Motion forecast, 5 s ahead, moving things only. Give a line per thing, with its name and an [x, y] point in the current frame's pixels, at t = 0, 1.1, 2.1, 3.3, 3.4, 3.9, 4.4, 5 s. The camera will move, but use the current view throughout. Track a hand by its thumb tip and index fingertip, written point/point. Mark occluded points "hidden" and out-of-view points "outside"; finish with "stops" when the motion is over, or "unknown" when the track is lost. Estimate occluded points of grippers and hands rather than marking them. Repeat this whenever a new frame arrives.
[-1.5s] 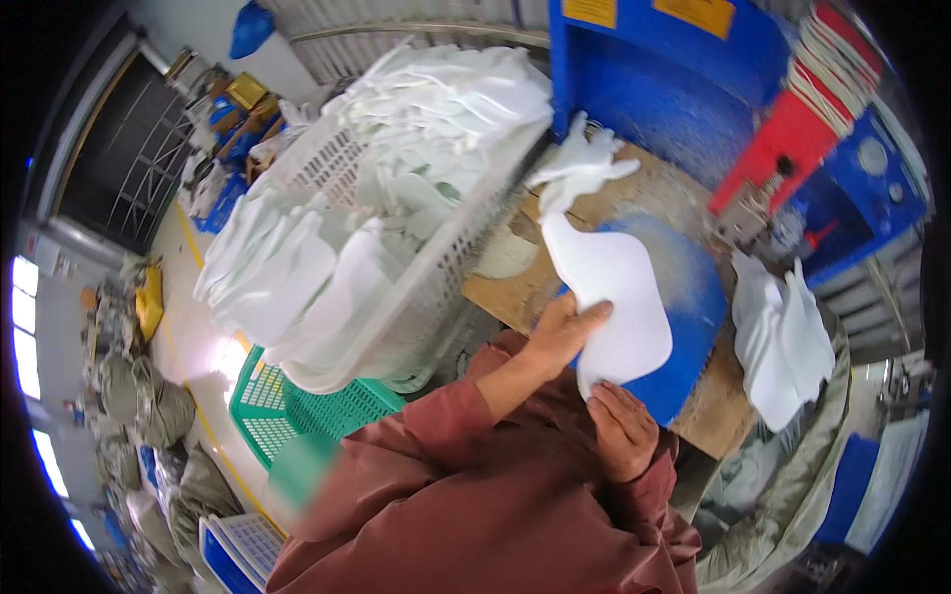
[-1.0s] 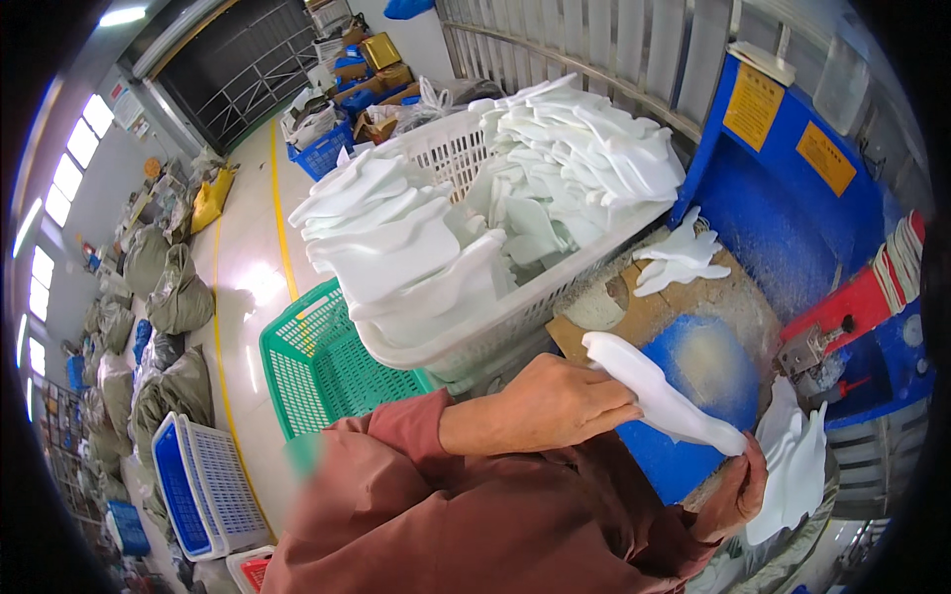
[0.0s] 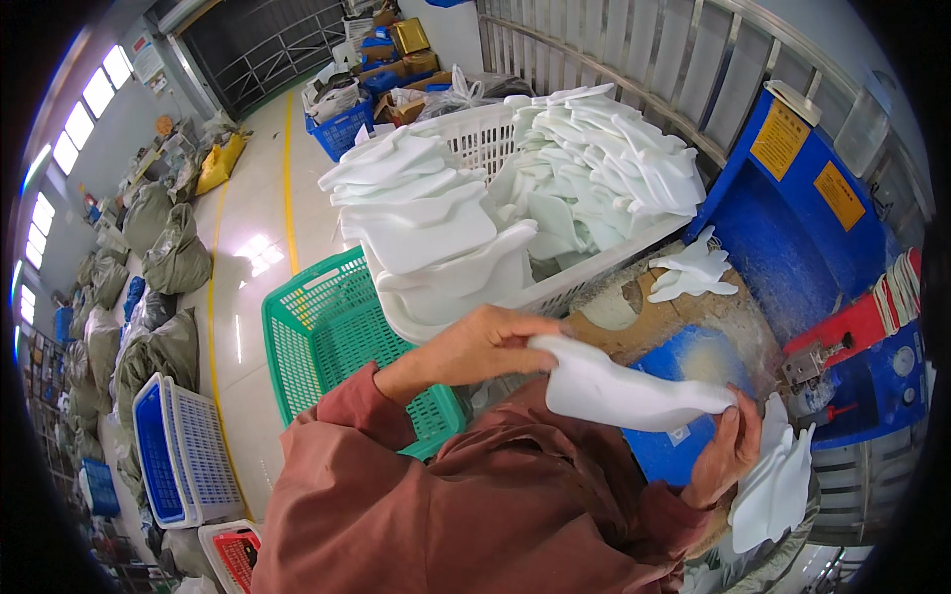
wide white foam panel: [791, 483] [797, 482] [721, 445] [713, 369] [719, 372] [756, 399] [756, 382] [773, 424]
left hand: [546, 365]/[563, 329] [515, 256]/[527, 204] [696, 425]/[692, 421] [680, 321]/[687, 310] [689, 324]/[695, 314] [721, 357]/[719, 355] [718, 331]/[722, 329] [735, 378]/[740, 368]
right hand: [730, 413]/[736, 393] [770, 495]/[791, 491] [676, 491]/[694, 473] [743, 394]/[741, 380] [749, 398]/[747, 384] [771, 434]/[772, 422] [780, 410]/[778, 399] [778, 461]/[781, 453]

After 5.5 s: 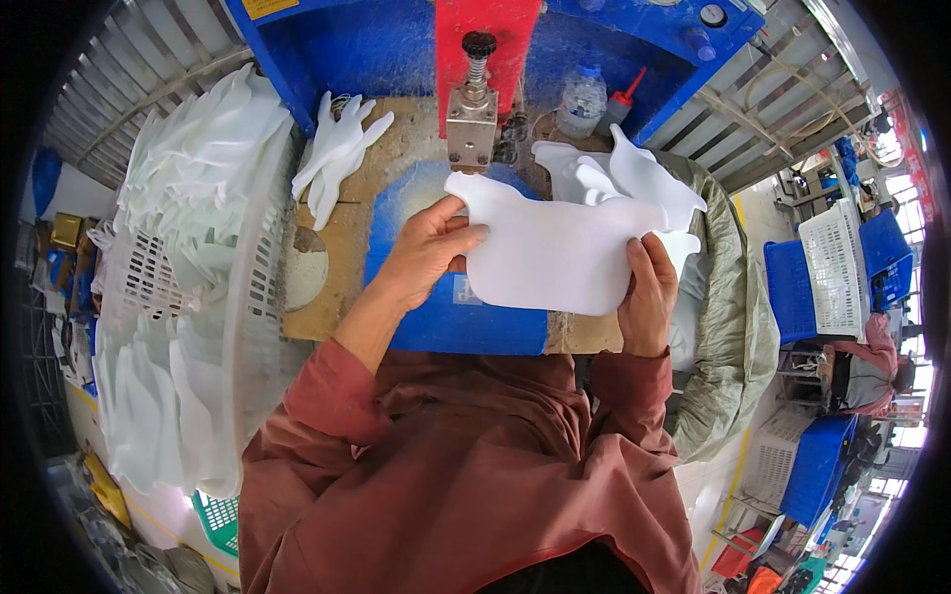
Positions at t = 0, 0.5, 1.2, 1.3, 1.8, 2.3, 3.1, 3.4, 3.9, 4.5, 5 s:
wide white foam panel: [550, 254] [483, 289] [442, 294] stops
narrow white foam strip: [334, 147] [334, 147] [332, 143] [328, 141] [442, 316] [453, 326] [455, 290] [458, 287] [458, 284] [461, 286] [466, 284]
left hand: [483, 232]/[490, 207] [353, 222]/[347, 206] [307, 170]/[296, 158] [303, 173]/[289, 158] [385, 335]/[386, 304] [407, 330]/[410, 306] [398, 291]/[393, 273] [391, 283]/[391, 267] [391, 280]/[392, 264] [394, 278]/[393, 269] [408, 275]/[412, 258]
right hand: [635, 244]/[632, 232] [568, 281]/[560, 266] [557, 301]/[555, 291] [548, 297]/[549, 284] [463, 339]/[452, 278] [477, 369]/[467, 314] [470, 325]/[453, 289] [466, 317]/[451, 282] [461, 311]/[449, 280] [461, 306]/[453, 282] [462, 295]/[457, 285]

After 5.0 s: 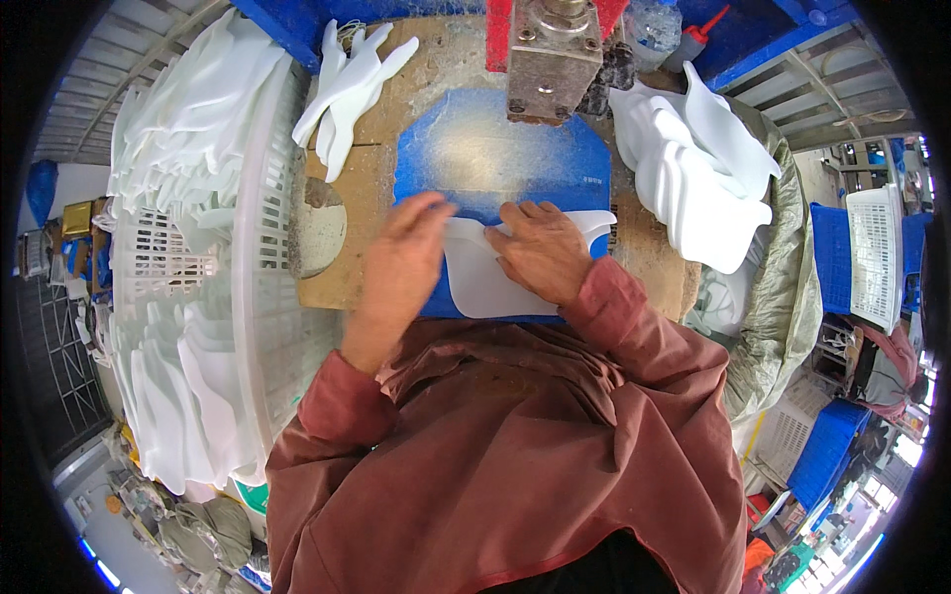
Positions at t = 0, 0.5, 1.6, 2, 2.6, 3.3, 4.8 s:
wide white foam panel: [490, 285] [490, 285] [490, 285] [490, 285] [490, 285] [513, 278] [355, 521]
narrow white foam strip: [513, 241] [526, 250] [521, 246] [516, 243] [515, 242] [513, 238] [441, 290]
left hand: [443, 231]/[448, 211] [490, 245]/[491, 223] [498, 251]/[491, 221] [546, 266]/[553, 240] [546, 267]/[551, 239] [549, 258]/[553, 243] [343, 340]/[346, 285]
right hand: [507, 252]/[501, 240] [579, 257]/[578, 240] [569, 224]/[582, 214] [594, 233]/[598, 221] [600, 225]/[604, 221] [597, 231]/[599, 227] [578, 227]/[571, 181]

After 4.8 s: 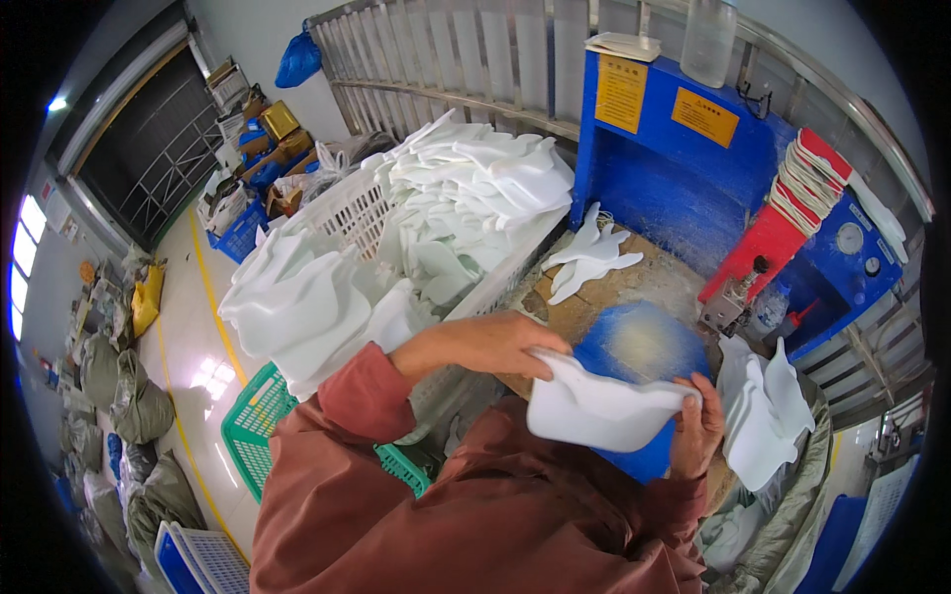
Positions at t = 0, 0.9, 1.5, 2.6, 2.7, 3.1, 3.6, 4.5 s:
wide white foam panel: [597, 417] [387, 256] hidden hidden hidden hidden hidden hidden
narrow white foam strip: [606, 394] [397, 245] hidden hidden hidden hidden hidden hidden
left hand: [547, 379]/[560, 356] [368, 218]/[381, 208] [392, 222]/[410, 213] [422, 283]/[424, 281] [419, 283]/[424, 278] [409, 271]/[419, 260] [406, 257]/[410, 250] [413, 252]/[416, 245]
right hand: [688, 399]/[693, 375] [654, 413]/[648, 405] [645, 415]/[641, 403] [653, 426]/[649, 414] [653, 426]/[649, 414] [651, 428]/[647, 415] [648, 431]/[644, 420] [644, 423]/[641, 409]

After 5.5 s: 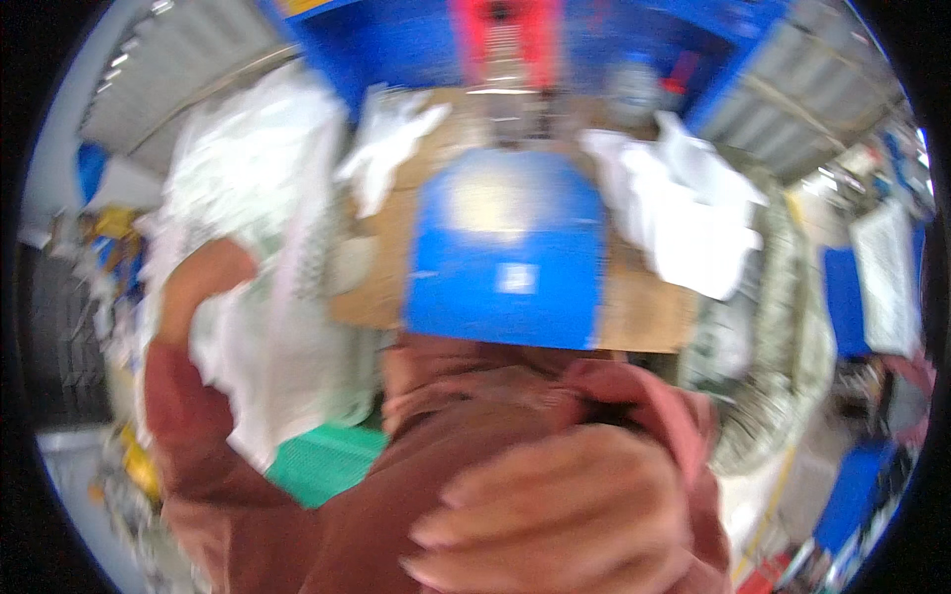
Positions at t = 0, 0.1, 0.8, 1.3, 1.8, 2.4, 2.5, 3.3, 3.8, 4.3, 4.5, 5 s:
wide white foam panel: [704, 175] [704, 175] [702, 178] [781, 158] [523, 303] [428, 236] [435, 233] [515, 192] [507, 195] [558, 217] [577, 228] [602, 246]
left hand: [247, 277]/[234, 279] [278, 296]/[268, 297] [505, 386]/[516, 366] [531, 355]/[542, 329] [472, 337]/[479, 294] [366, 263]/[364, 226] [374, 257]/[373, 221] [451, 199]/[458, 177] [435, 194]/[437, 165] [486, 213]/[478, 172] [505, 224]/[497, 179] [532, 236]/[528, 194]
right hand: [490, 582]/[448, 564] [527, 464]/[495, 445] [731, 205]/[745, 203] [828, 191]/[851, 180] [604, 282]/[605, 252] [506, 205]/[498, 188] [515, 203]/[508, 186] [601, 168]/[594, 158] [596, 165]/[588, 158] [645, 199]/[637, 190] [660, 216]/[653, 203] [684, 238]/[678, 222]

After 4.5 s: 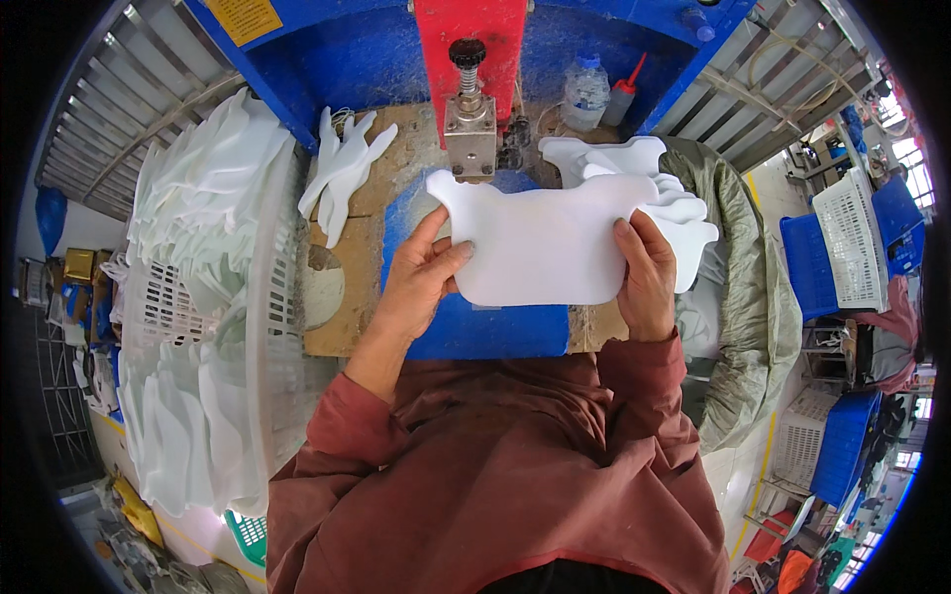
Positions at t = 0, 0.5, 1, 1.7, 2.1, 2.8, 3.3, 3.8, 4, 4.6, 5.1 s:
wide white foam panel: [541, 244] [567, 258] [492, 302] [465, 320] [458, 324] [435, 337] stops
narrow white foam strip: [340, 162] [340, 162] [340, 162] [350, 160] [351, 161] [482, 340] [447, 304] [449, 303] [446, 302] [454, 307] [463, 302]
left hand: [471, 248]/[457, 202] [498, 257]/[489, 213] [424, 299]/[422, 278] [329, 194]/[317, 186] [321, 212]/[309, 192] [415, 344]/[409, 321] [384, 303]/[382, 287] [387, 300]/[386, 287] [384, 300]/[384, 283] [412, 297]/[416, 281] [409, 297]/[414, 281]
right hand: [622, 224]/[614, 212] [646, 243]/[640, 227] [562, 291]/[557, 282] [542, 313]/[543, 307] [512, 308]/[508, 287] [472, 366]/[446, 329] [445, 332]/[423, 299] [441, 328]/[425, 298] [441, 325]/[426, 297] [479, 314]/[469, 290] [513, 280]/[510, 270]

